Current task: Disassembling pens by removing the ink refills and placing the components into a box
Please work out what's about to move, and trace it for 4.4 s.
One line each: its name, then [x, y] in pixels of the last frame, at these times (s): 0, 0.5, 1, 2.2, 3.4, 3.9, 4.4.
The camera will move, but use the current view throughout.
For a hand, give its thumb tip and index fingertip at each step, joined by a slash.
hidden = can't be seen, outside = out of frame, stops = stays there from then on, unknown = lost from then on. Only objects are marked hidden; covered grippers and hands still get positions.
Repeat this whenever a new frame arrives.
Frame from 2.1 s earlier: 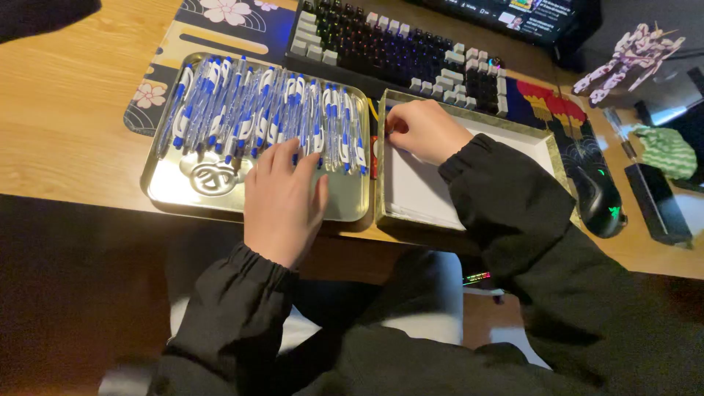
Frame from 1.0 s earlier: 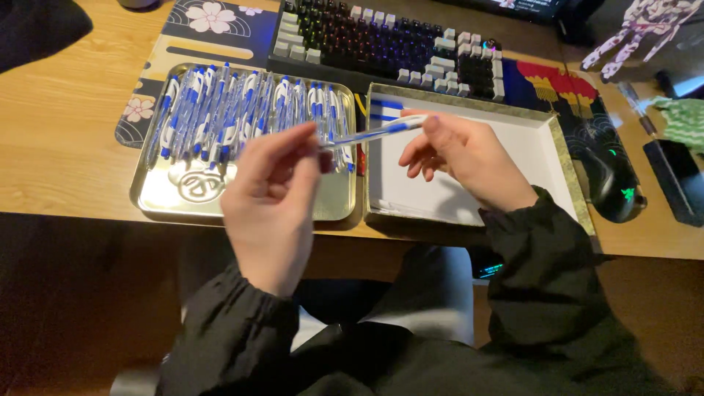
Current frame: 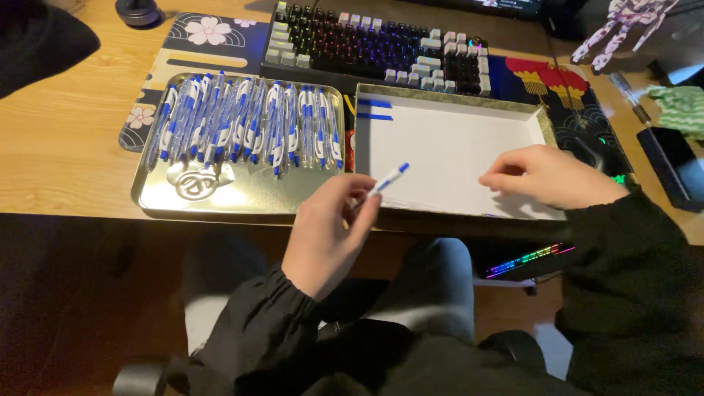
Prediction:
clear pen with white clip: [380, 187] [421, 226] [423, 220] [387, 186] [393, 196] [381, 200] [398, 221]
blue ink refill: hidden hidden [504, 217] [467, 152] [446, 191] [439, 193] [483, 186]
blue pen push button: [404, 167] [447, 215] [450, 208] [395, 136] [353, 151] [351, 163] [396, 182]
left hand: [375, 202]/[375, 193] [418, 235]/[415, 231] [420, 231]/[418, 226] [387, 184]/[392, 169] [385, 185]/[385, 183] [382, 198]/[380, 180] [406, 224]/[405, 210]
right hand: [484, 179]/[488, 193] [526, 218]/[522, 221] [522, 222]/[529, 224] [475, 144]/[471, 144] [434, 188]/[418, 178] [427, 189]/[407, 188] [485, 182]/[462, 167]

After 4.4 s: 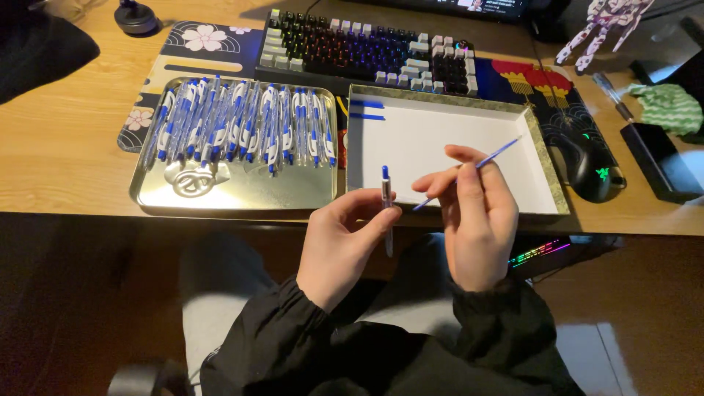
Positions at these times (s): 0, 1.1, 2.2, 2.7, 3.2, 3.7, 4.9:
clear pen with white clip: [387, 209] [385, 197] [396, 200] [403, 208] [415, 213] [391, 195] [433, 185]
blue ink refill: [468, 173] [407, 171] [387, 125] [370, 111] [355, 112] [406, 116] [491, 195]
blue pen push button: [385, 173] [397, 157] [377, 140] [375, 130] [373, 120] [371, 110] [371, 110]
left hand: [396, 212]/[395, 201] [382, 213]/[384, 201] [389, 215]/[394, 201] [395, 224]/[402, 210] [407, 230]/[414, 215] [384, 215]/[392, 180] [397, 227]/[396, 220]
right hand: [468, 168]/[447, 155] [395, 158]/[397, 155] [379, 142]/[376, 140] [368, 117]/[373, 131] [358, 119]/[365, 132] [395, 120]/[376, 119] [430, 181]/[421, 177]

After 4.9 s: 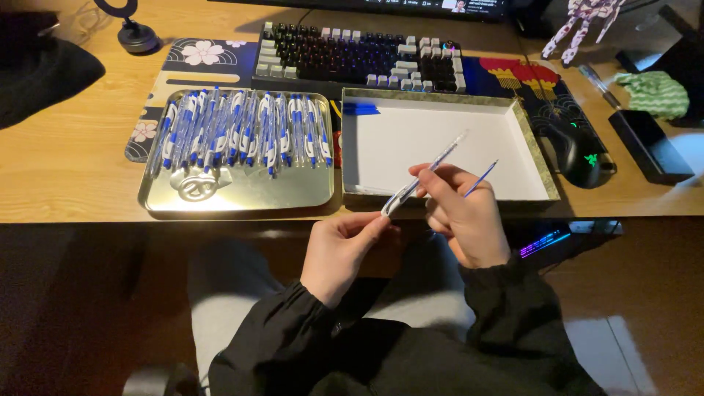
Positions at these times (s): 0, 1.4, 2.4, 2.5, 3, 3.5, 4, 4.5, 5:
clear pen with white clip: [424, 176] [495, 195] [486, 194] stops
blue ink refill: [479, 181] [514, 165] [496, 90] [503, 86] [494, 107] [489, 133] [489, 129] [460, 123] [403, 151]
blue ink refill: hidden [396, 168] [410, 180] [409, 180] [405, 179] [404, 179] [403, 177] [410, 167] [386, 152]
left hand: [391, 219]/[391, 212] [380, 216]/[386, 219] [384, 220]/[392, 226] [384, 220]/[393, 227] [380, 221]/[388, 226] [383, 221]/[388, 220] [382, 221]/[388, 221] [397, 212]/[402, 211] [375, 210]/[388, 203]
right hand: [420, 172]/[412, 170] [502, 196]/[507, 197] [451, 107]/[445, 113] [467, 102]/[465, 102] [494, 122]/[498, 121] [494, 140]/[497, 138] [491, 137]/[499, 127] [421, 134]/[404, 131] [393, 161]/[391, 164]

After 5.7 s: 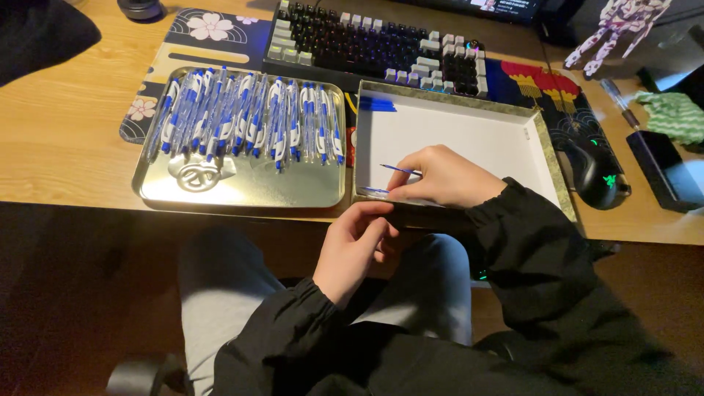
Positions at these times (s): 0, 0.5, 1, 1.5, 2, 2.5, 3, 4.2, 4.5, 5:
clear pen with white clip: [505, 206] [505, 206] [505, 206] [500, 192] [418, 181] stops
blue ink refill: [404, 171] [489, 131] [525, 163] [501, 173] [498, 141] [525, 195] [516, 185] [405, 156] [440, 155] [449, 172]
blue ink refill: [385, 191] [475, 154] [508, 184] [497, 179] [500, 150] hidden hidden hidden hidden hidden
left hand: [385, 220]/[391, 209] [386, 223]/[398, 211] [390, 224]/[404, 205] [365, 206]/[379, 186] [378, 206]/[393, 189] [390, 205]/[404, 190] [384, 212]/[401, 204] [362, 199]/[367, 159] [268, 159]/[269, 137] [254, 146]/[247, 144]
right hand: [392, 199]/[392, 193] [462, 150]/[460, 155] [507, 186]/[510, 192] [493, 194]/[500, 198] [484, 155]/[476, 165] [511, 213]/[525, 226] [509, 213]/[510, 217] [404, 166]/[394, 160] [441, 171]/[427, 167] [439, 172]/[429, 181]

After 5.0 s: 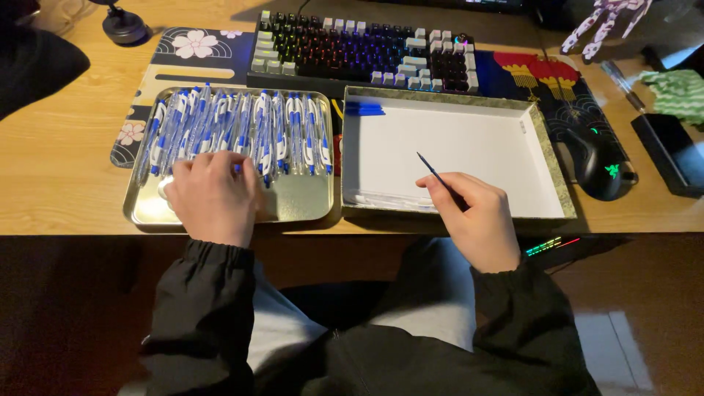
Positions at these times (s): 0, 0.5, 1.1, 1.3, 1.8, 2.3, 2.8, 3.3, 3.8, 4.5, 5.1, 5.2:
blue ink refill: [440, 179] [442, 180] [434, 186] [449, 186] [447, 167] [437, 211] [438, 224] [438, 210] [459, 180] [456, 187] [427, 118] [400, 107]
clear pen with white clip: [242, 130] [235, 132] [271, 213] [332, 202] [379, 231] [394, 228] [389, 221] [383, 218] [385, 226] [381, 230] [392, 241] [392, 241]
blue pen push button: hidden hidden [243, 132] [335, 183] [359, 180] [356, 184] [351, 182] [367, 175] [394, 187] [395, 201] [396, 126] [380, 121]
left hand: [246, 164]/[239, 162] [224, 153]/[201, 134] [250, 141]/[248, 127] [360, 182]/[363, 176] [378, 205]/[380, 184] [383, 200]/[379, 184] [376, 197]/[373, 183] [387, 206]/[382, 191] [401, 223]/[391, 210] [394, 245]/[378, 235] [399, 254]/[392, 242] [399, 255]/[392, 243]
right hand: [430, 180]/[421, 189] [433, 183]/[423, 193] [419, 193]/[409, 217] [433, 188]/[413, 200] [445, 181]/[416, 191] [404, 198]/[391, 200] [402, 207]/[387, 202] [414, 196]/[389, 196] [440, 178]/[415, 176] [401, 193]/[395, 190] [400, 133]/[398, 124] [387, 127]/[383, 119]

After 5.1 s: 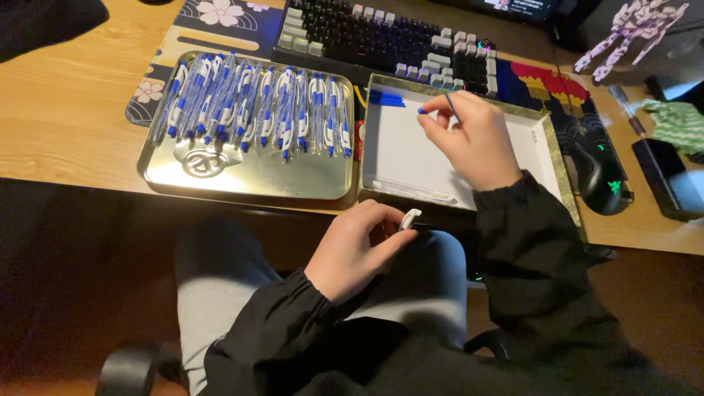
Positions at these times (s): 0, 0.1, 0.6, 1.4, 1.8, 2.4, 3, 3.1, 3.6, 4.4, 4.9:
blue ink refill: [452, 108] [425, 94] [378, 105] [374, 87] [385, 77] [443, 168] [513, 137] [491, 142] [674, 83] [439, 132] [430, 133]
clear pen with white clip: [408, 221] [408, 221] [394, 221] [405, 213] [387, 217] [362, 163] [441, 138] [429, 128] [591, 49] [409, 137] [408, 152]
blue pen push button: [422, 111] [405, 105] [382, 110] hidden hidden [395, 104] stops
blue ink refill: hidden hidden hidden hidden hidden hidden hidden hidden [444, 161] [410, 136] [400, 136]
left hand: [413, 236]/[406, 224] [413, 237]/[406, 225] [397, 236]/[392, 223] [404, 229]/[401, 217] [392, 216]/[394, 207] [327, 145]/[328, 127] [406, 195]/[405, 192] [410, 196]/[407, 192] [415, 208]/[419, 215] [395, 192]/[399, 195] [388, 190]/[392, 192]
right hand: [423, 119]/[423, 110] [410, 113]/[407, 104] [379, 111]/[381, 111] [382, 103]/[384, 103] [383, 84]/[388, 94] [398, 200]/[384, 182] [436, 146]/[432, 134] [419, 160]/[416, 150] [586, 56]/[572, 50] [423, 151]/[418, 140] [419, 154]/[418, 149]

